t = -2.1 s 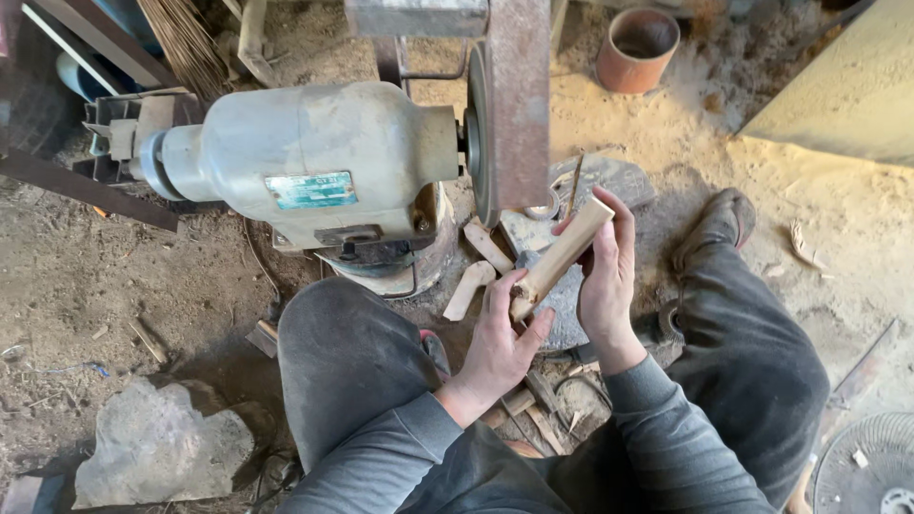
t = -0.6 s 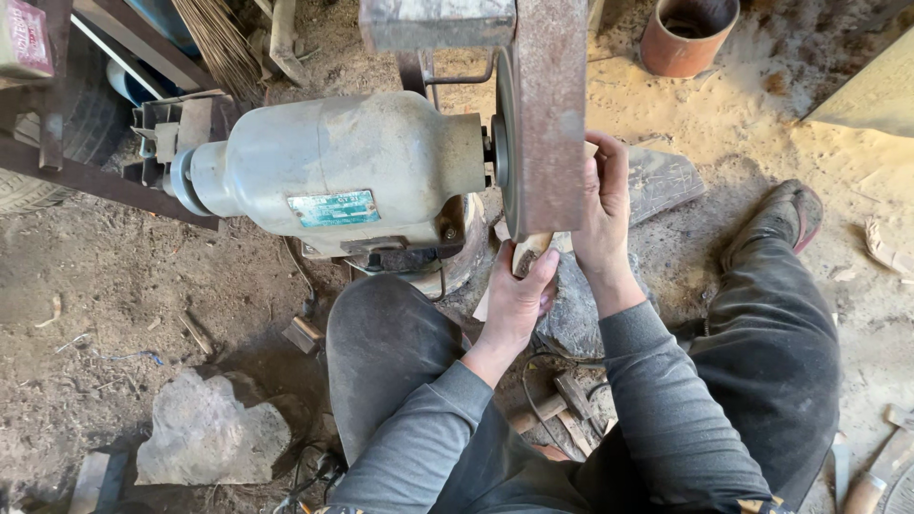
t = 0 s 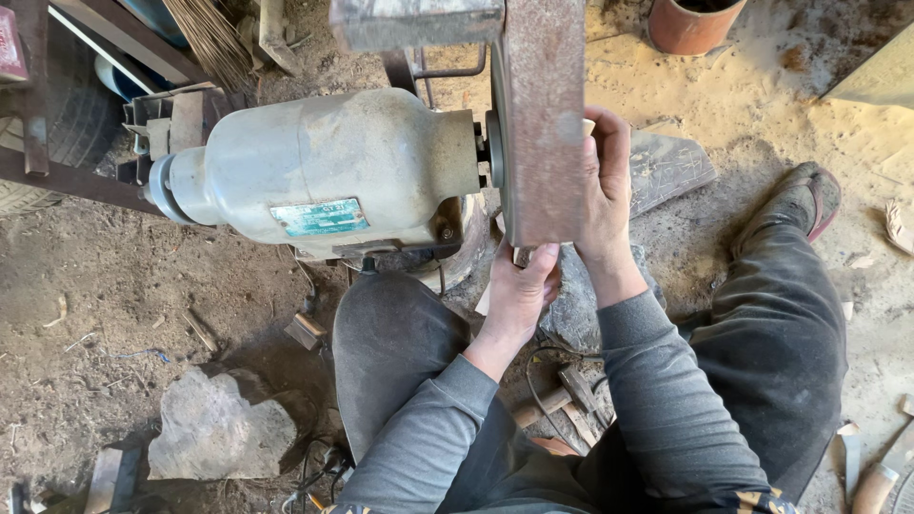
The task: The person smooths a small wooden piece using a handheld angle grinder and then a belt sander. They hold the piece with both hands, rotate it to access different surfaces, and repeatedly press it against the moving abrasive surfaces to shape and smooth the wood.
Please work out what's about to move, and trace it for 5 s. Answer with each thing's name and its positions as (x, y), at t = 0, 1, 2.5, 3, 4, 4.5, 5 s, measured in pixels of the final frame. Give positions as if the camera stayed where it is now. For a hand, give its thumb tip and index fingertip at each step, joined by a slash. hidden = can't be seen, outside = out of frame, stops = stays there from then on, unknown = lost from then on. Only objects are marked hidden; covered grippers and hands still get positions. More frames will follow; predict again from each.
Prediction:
pale curved wooden handle piece: (526, 254) (533, 247) (570, 258) (539, 250) (530, 257) (525, 268) (562, 238)
left hand: (555, 247)/(541, 227) (547, 252)/(546, 244) (584, 312)/(548, 279) (562, 256)/(555, 242) (540, 272)/(540, 262) (526, 308)/(523, 313) (558, 276)/(549, 264)
right hand: (585, 141)/(580, 114) (539, 160)/(559, 126) (621, 218)/(617, 188) (589, 165)/(594, 134) (551, 189)/(568, 152) (553, 226)/(571, 203) (600, 182)/(609, 159)

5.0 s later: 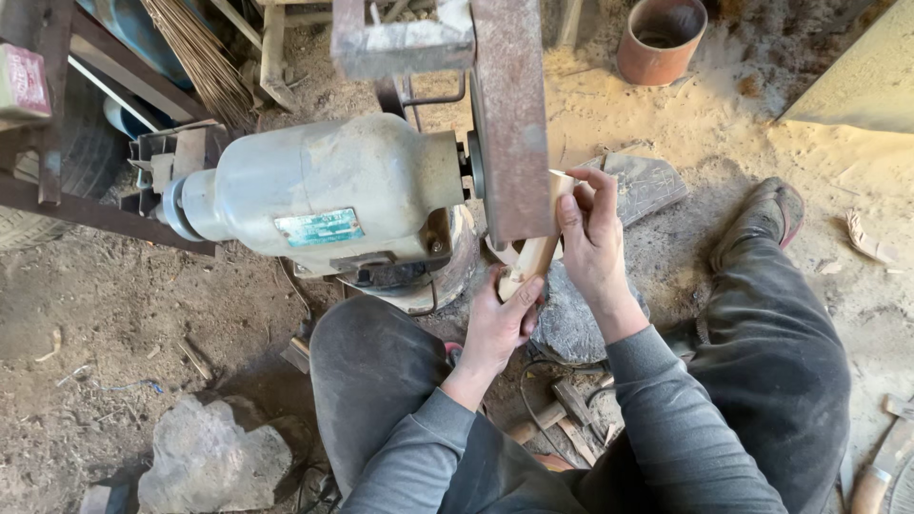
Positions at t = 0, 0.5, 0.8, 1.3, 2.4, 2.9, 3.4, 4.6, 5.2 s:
pale curved wooden handle piece: (537, 248) (512, 255) (506, 254) (503, 259) (517, 291) (523, 258) (509, 259) (515, 276) (521, 263)
left hand: (536, 284)/(529, 275) (529, 259)/(517, 251) (526, 252)/(515, 249) (521, 260)/(514, 255) (516, 335)/(510, 324) (537, 273)/(530, 269) (527, 253)/(521, 247) (521, 314)/(516, 308) (541, 271)/(533, 264)
right hand: (565, 196)/(572, 175) (550, 173)/(558, 149) (549, 163)/(555, 139) (538, 174)/(547, 148) (543, 249)/(550, 231) (555, 165)/(548, 155) (543, 146)/(539, 137) (526, 217)/(535, 199) (551, 160)/(547, 155)

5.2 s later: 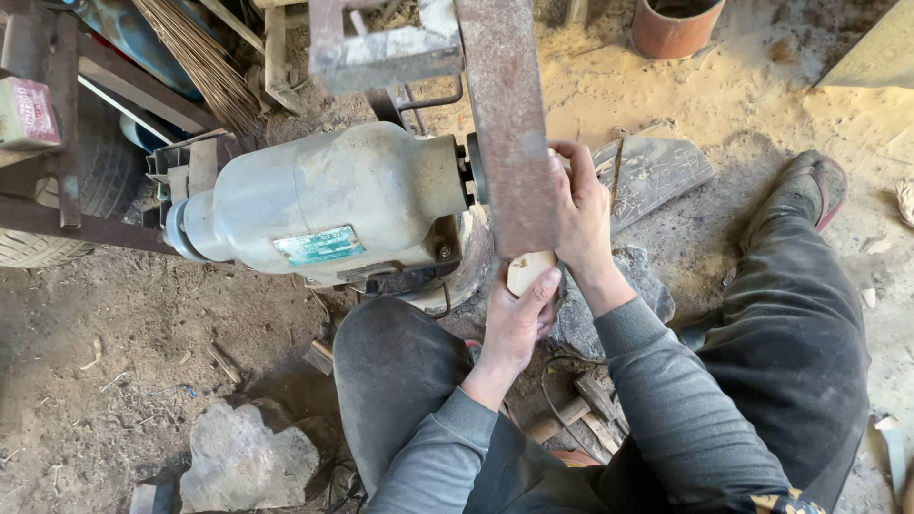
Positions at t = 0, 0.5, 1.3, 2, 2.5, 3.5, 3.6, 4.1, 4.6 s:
pale curved wooden handle piece: (528, 267) (514, 265) (525, 281) (549, 270) (529, 271) (523, 274) (523, 274) (611, 350) (622, 354)
left hand: (549, 275)/(542, 265) (540, 257)/(538, 255) (539, 309)/(537, 320) (560, 308)/(545, 300) (560, 272)/(551, 277) (547, 289)/(541, 290) (546, 297)/(540, 300) (600, 413)/(581, 369) (615, 409)/(585, 349)
right hand: (555, 157)/(552, 150) (530, 153)/(539, 134) (528, 221)/(547, 180) (577, 215)/(572, 192) (554, 170)/(556, 153) (522, 214)/(546, 170) (527, 219)/(553, 167) (638, 321)/(611, 302) (634, 297)/(629, 314)

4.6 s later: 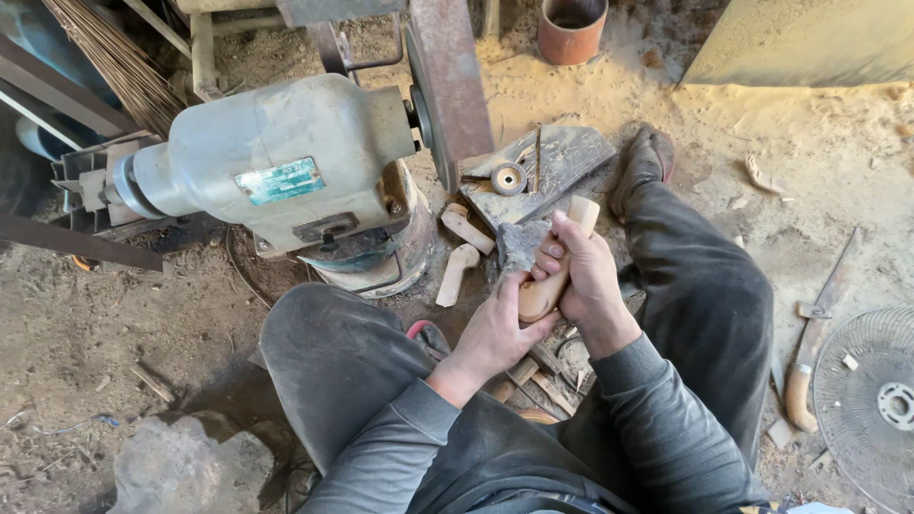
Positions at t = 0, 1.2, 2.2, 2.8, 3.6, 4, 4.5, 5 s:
pale curved wooden handle piece: (557, 266) (566, 218) (560, 215) (503, 204) (489, 197) (489, 193) (495, 105) (503, 117)
left hand: (556, 316)/(526, 269) (524, 238)/(566, 269) (573, 270)/(563, 261) (532, 239)/(543, 248) (505, 204)/(508, 208) (495, 189)/(512, 205) (494, 183)/(504, 200) (497, 182)/(503, 195)
right hand: (560, 212)/(558, 230) (600, 185)/(590, 184) (574, 179)/(590, 142) (492, 164)/(486, 141) (464, 115)/(466, 106) (467, 93)/(469, 76) (505, 82)/(525, 72) (527, 84)/(546, 77)

